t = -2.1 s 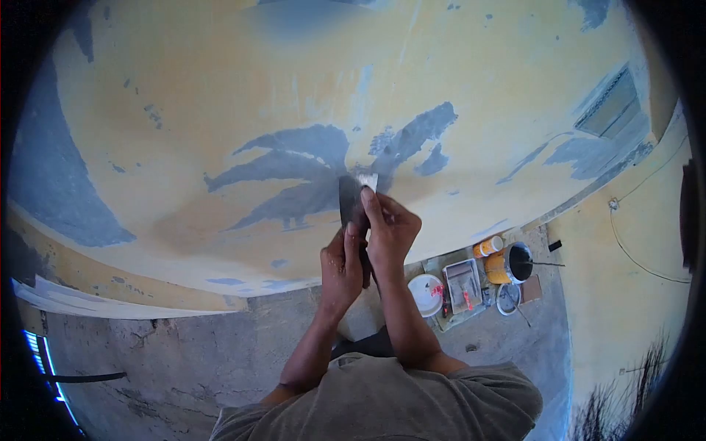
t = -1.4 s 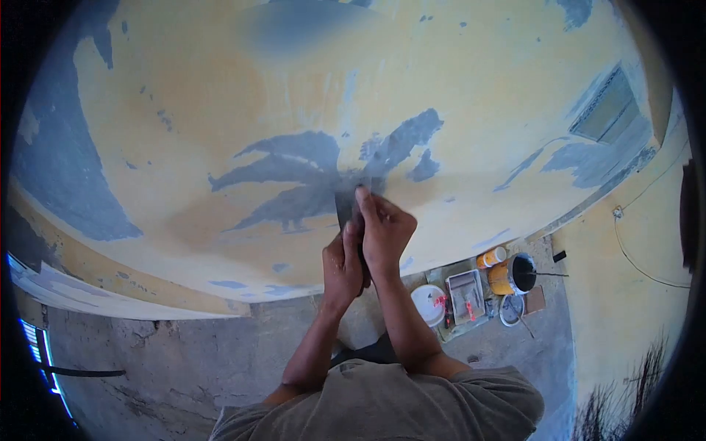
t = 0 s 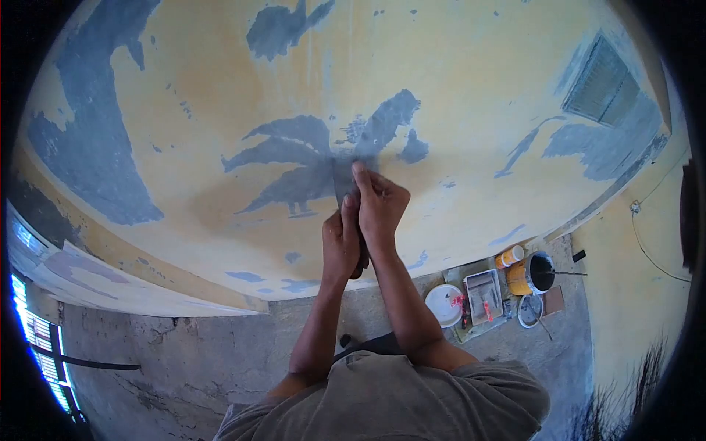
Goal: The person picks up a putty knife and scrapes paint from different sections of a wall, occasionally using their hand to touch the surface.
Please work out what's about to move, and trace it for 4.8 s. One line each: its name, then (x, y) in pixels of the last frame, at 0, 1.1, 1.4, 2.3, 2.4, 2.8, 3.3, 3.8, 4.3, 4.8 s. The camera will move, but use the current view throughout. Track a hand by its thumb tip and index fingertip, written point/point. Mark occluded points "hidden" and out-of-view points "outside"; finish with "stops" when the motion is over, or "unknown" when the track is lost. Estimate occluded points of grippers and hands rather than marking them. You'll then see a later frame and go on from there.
putty knife with black and orange handle: (356, 212) (356, 212) (351, 197) (350, 196) (349, 176) (367, 173) (370, 176) (373, 197) (339, 318) (346, 315)
left hand: (345, 197)/(364, 216) (347, 196)/(367, 215) (342, 184)/(364, 203) (342, 175)/(363, 208) (340, 158)/(364, 197) (357, 159)/(374, 183) (363, 161)/(382, 197) (366, 165)/(383, 195) (337, 307)/(347, 321) (318, 433)/(312, 430)
right hand: (358, 166)/(353, 176) (356, 160)/(354, 170) (356, 149)/(349, 166) (353, 135)/(354, 163) (352, 121)/(353, 149) (372, 123)/(369, 156) (375, 123)/(376, 161) (376, 130)/(372, 155) (434, 272)/(420, 266) (455, 395)/(456, 396)

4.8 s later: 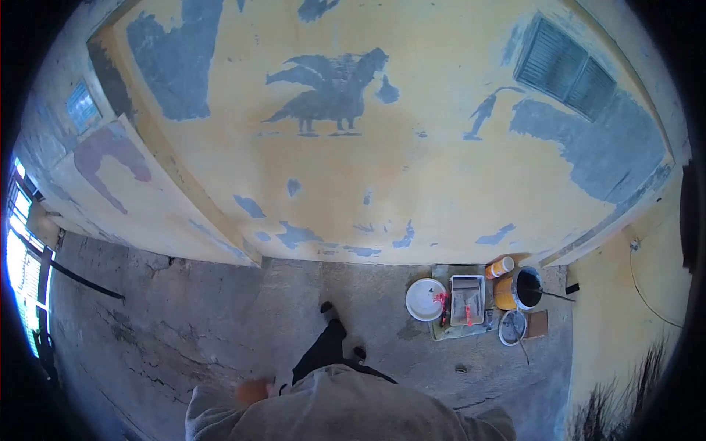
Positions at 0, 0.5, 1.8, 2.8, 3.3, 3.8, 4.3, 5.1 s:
putty knife with black and orange handle: (320, 214) (326, 208) (217, 154) (161, 68) (154, 73) stops
left hand: (268, 374)/(263, 370) (331, 216)/(330, 208) (217, 160)/(222, 164) (154, 69)/(163, 73) (149, 73)/(156, 78) stops
right hand: (414, 374)/(415, 379) (328, 192)/(318, 200) (213, 139)/(211, 153) (162, 47)/(166, 56) (157, 50)/(159, 61) (155, 46)/(156, 60) stops

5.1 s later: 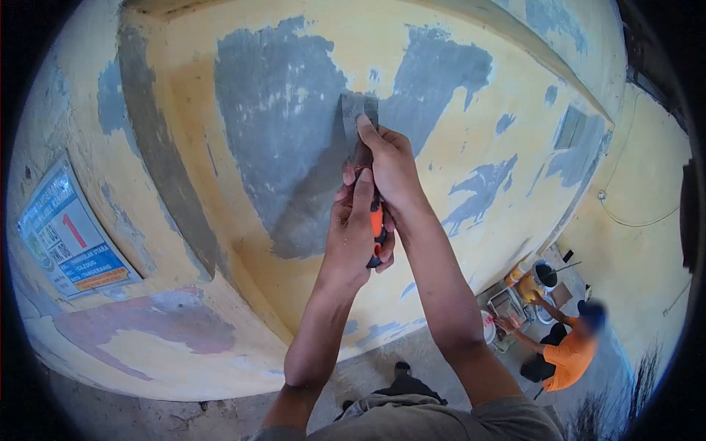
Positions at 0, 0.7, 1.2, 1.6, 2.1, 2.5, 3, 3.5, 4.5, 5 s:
putty knife with black and orange handle: (366, 173) (370, 187) (364, 138) (379, 158) (387, 190) (394, 158) (413, 172) (415, 172) (405, 156) (414, 199)
left hand: (371, 174)/(385, 189) (375, 181)/(390, 195) (370, 145)/(385, 168) (382, 162)/(394, 183) (393, 185)/(406, 203) (403, 164)/(413, 181) (419, 167)/(431, 179) (423, 172)/(434, 185) (415, 161)/(422, 172) (414, 209)/(422, 215)
right hand: (364, 113)/(362, 152) (363, 116)/(358, 153) (363, 84)/(355, 120) (368, 101)/(367, 139) (373, 127)/(372, 161) (387, 106)/(381, 140) (394, 114)/(398, 145) (395, 118)/(397, 153) (392, 102)/(390, 138) (407, 164)/(400, 189)

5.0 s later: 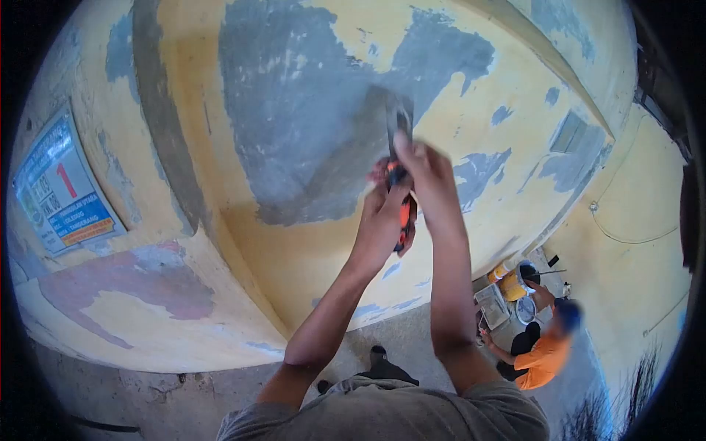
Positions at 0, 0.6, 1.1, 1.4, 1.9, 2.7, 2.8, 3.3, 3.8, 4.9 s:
putty knife with black and orange handle: (400, 171) (388, 232) (399, 210) (408, 179) (378, 133) (371, 118) (374, 120) (371, 103) (372, 135) (357, 66)
left hand: (399, 180)/(408, 188) (358, 264)/(351, 253) (387, 198)/(384, 196) (388, 178)/(383, 174) (215, 271)/(161, 253) (232, 260)/(179, 257) (232, 262)/(180, 257) (233, 260)/(182, 256) (233, 262)/(182, 257) (233, 265)/(188, 257)
right hand: (397, 136)/(388, 161) (387, 231)/(380, 236) (406, 228)/(403, 204) (421, 193)/(409, 172) (372, 147)/(376, 110) (363, 132)/(365, 97) (364, 133)/(367, 98) (361, 122)/(368, 89) (360, 132)/(363, 102) (345, 68)/(350, 36)

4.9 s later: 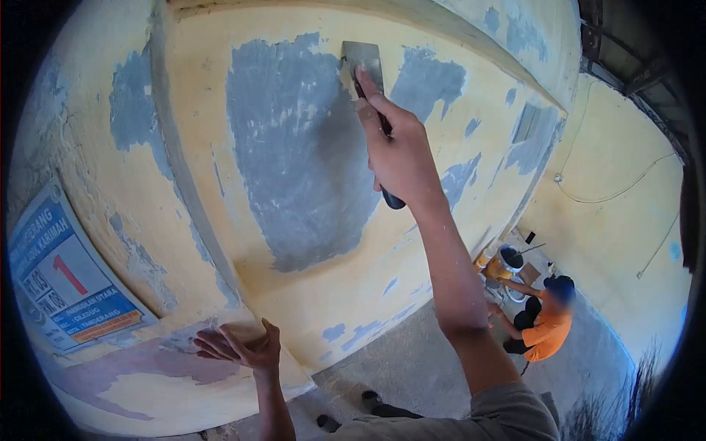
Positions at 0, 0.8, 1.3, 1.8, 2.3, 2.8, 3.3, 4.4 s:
putty knife with black and orange handle: (374, 116) (366, 166) (358, 158) (353, 167) (362, 134) (358, 138) (372, 185) (370, 185)
right hand: (365, 119)/(362, 85) (351, 156)/(347, 125) (344, 146)/(343, 121) (340, 149)/(342, 124) (344, 117)/(340, 94) (339, 120)/(338, 96) (363, 169)/(362, 144) (360, 165)/(361, 142)

